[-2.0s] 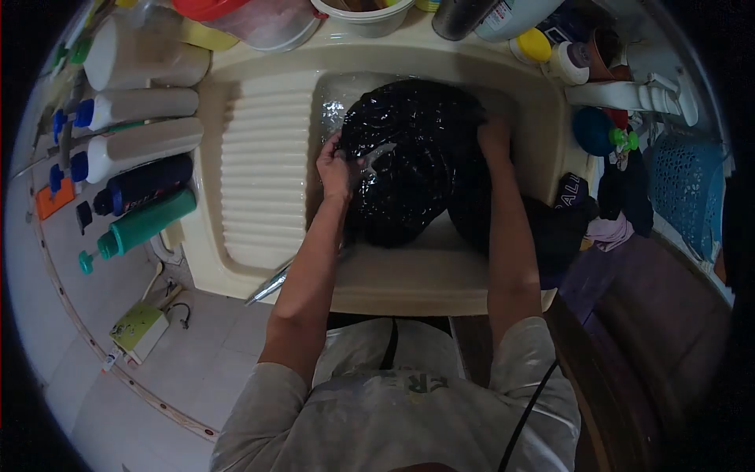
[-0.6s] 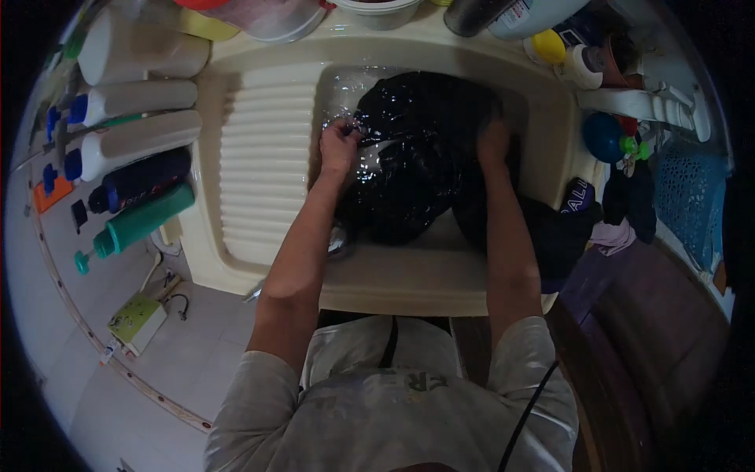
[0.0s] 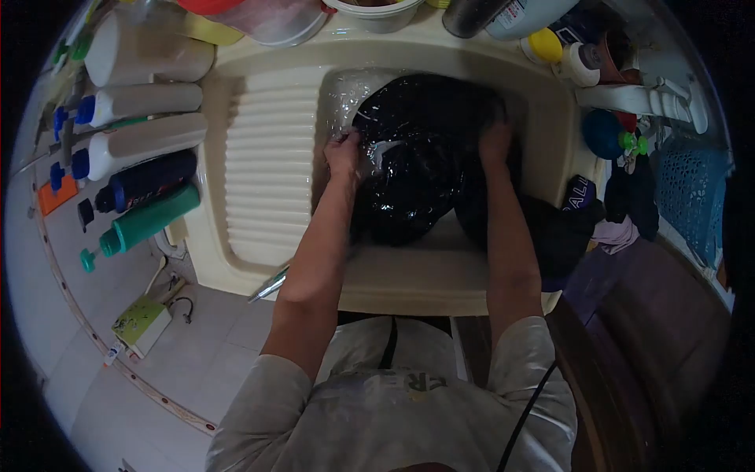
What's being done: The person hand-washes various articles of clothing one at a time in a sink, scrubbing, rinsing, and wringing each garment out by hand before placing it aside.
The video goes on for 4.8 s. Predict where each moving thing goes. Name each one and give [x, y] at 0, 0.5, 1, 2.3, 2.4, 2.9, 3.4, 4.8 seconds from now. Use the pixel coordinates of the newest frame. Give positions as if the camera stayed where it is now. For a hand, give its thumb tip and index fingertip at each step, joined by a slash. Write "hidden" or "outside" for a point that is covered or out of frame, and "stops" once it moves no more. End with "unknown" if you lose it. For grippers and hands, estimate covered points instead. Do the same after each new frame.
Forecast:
plain black garment: [415, 147] [416, 152] [414, 194] [424, 136] [418, 147] [395, 246] [380, 372] [373, 263]
left hand: [357, 131]/[363, 132] [354, 145]/[354, 135] [172, 135]/[180, 105] [371, 190]/[367, 176] [352, 179]/[343, 173] [272, 226]/[265, 194] [374, 319]/[428, 261] [378, 264]/[450, 210]
right hand: [489, 126]/[495, 112] [498, 117]/[498, 116] [653, 228]/[664, 194] [427, 194]/[421, 179] [458, 192]/[448, 184] [505, 276]/[506, 242] [386, 372]/[435, 404] [394, 247]/[444, 196]

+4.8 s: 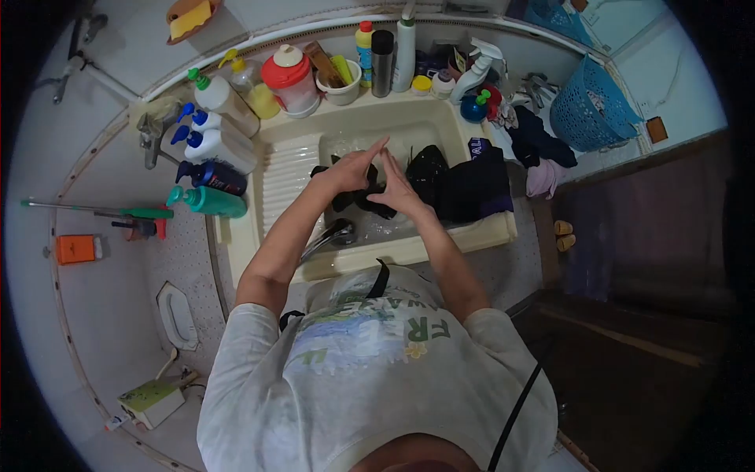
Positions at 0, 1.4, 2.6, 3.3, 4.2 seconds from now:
plain black garment: [363, 192] [384, 160] [377, 178] [373, 152] [375, 157]
left hand: [365, 183]/[384, 136] [392, 157]/[399, 167] [363, 147]/[391, 154] [348, 163]/[374, 161] [403, 202]/[410, 194]
right hand: [374, 190]/[387, 150] [376, 118]/[369, 121] [390, 115]/[375, 121] [386, 107]/[380, 107] [378, 124]/[372, 136]

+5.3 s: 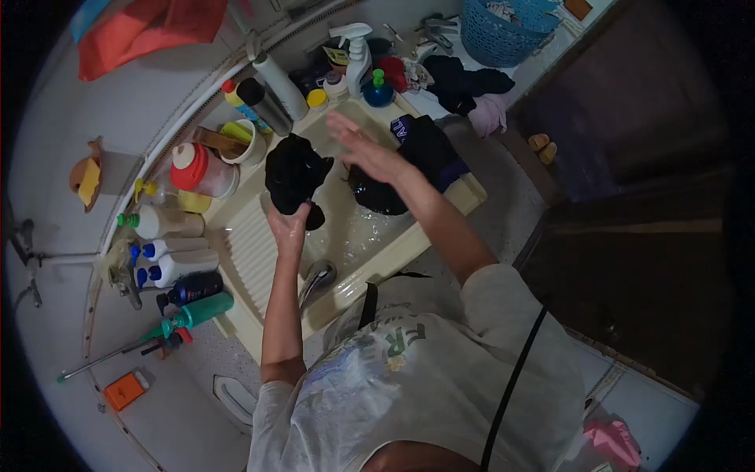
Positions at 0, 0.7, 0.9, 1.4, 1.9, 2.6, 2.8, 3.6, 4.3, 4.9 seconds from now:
plain black garment: [296, 175] [423, 105] [418, 115] [395, 131] stops
black and purple shorts: [422, 153] [381, 190] [348, 202] [333, 204] [303, 219] [270, 263] [259, 240] [258, 256] [268, 255] [320, 204]
left hand: [308, 200]/[291, 188] [417, 124]/[404, 100] [407, 131]/[395, 105] [324, 210]/[307, 198] [277, 208]/[286, 199] [249, 262]/[255, 263] [237, 227]/[233, 232] [234, 254]/[239, 246] [244, 263]/[248, 256] [287, 200]/[275, 197]
right hand: [343, 140]/[337, 121] [329, 215]/[324, 201] [340, 193]/[353, 177] [325, 204]/[313, 188] [294, 200]/[292, 198] [246, 259]/[251, 249] [238, 223]/[243, 213] [241, 259]/[251, 241] [250, 272]/[255, 256] [341, 182]/[349, 168]

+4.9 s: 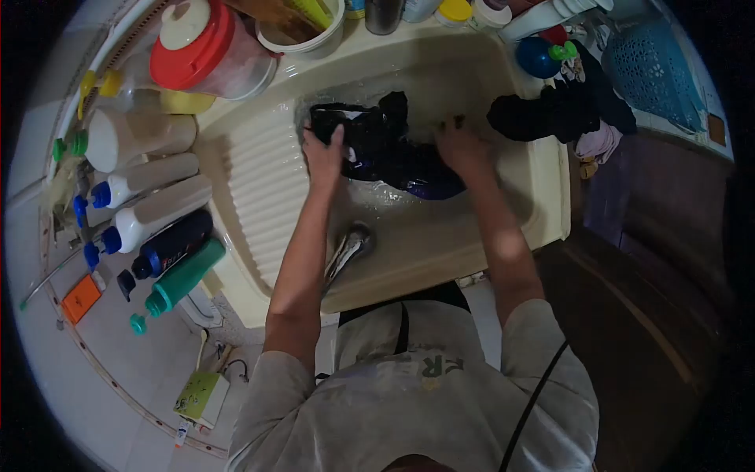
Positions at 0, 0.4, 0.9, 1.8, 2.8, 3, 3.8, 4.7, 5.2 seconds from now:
black and purple shorts: [383, 147] [417, 161] [398, 155] [400, 162] [395, 148] [393, 150] outside [393, 247] [391, 228]
left hand: [341, 129]/[320, 115] [365, 151]/[356, 130] [53, 244]/[45, 240] [312, 121]/[348, 114] [321, 136]/[317, 122] [261, 142]/[275, 125] unknown
right hand: [427, 133]/[441, 117] [373, 135]/[378, 107] [374, 128]/[382, 102] [322, 191]/[333, 171] [426, 100]/[427, 93] [487, 81]/[469, 64] unknown

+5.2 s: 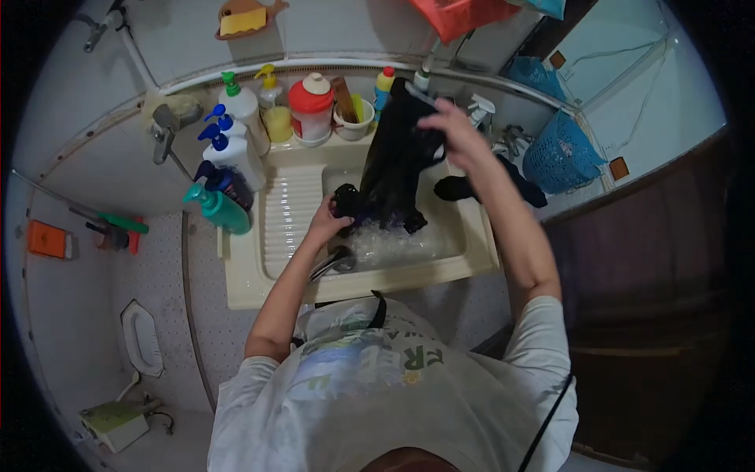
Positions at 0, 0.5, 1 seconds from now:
black and purple shorts: [392, 165] [429, 93] [439, 185]
left hand: [353, 220]/[336, 194] [375, 173]/[329, 139] [379, 174]/[387, 133]
right hand: [421, 122]/[419, 105] [648, 69]/[640, 64] [488, 170]/[490, 160]

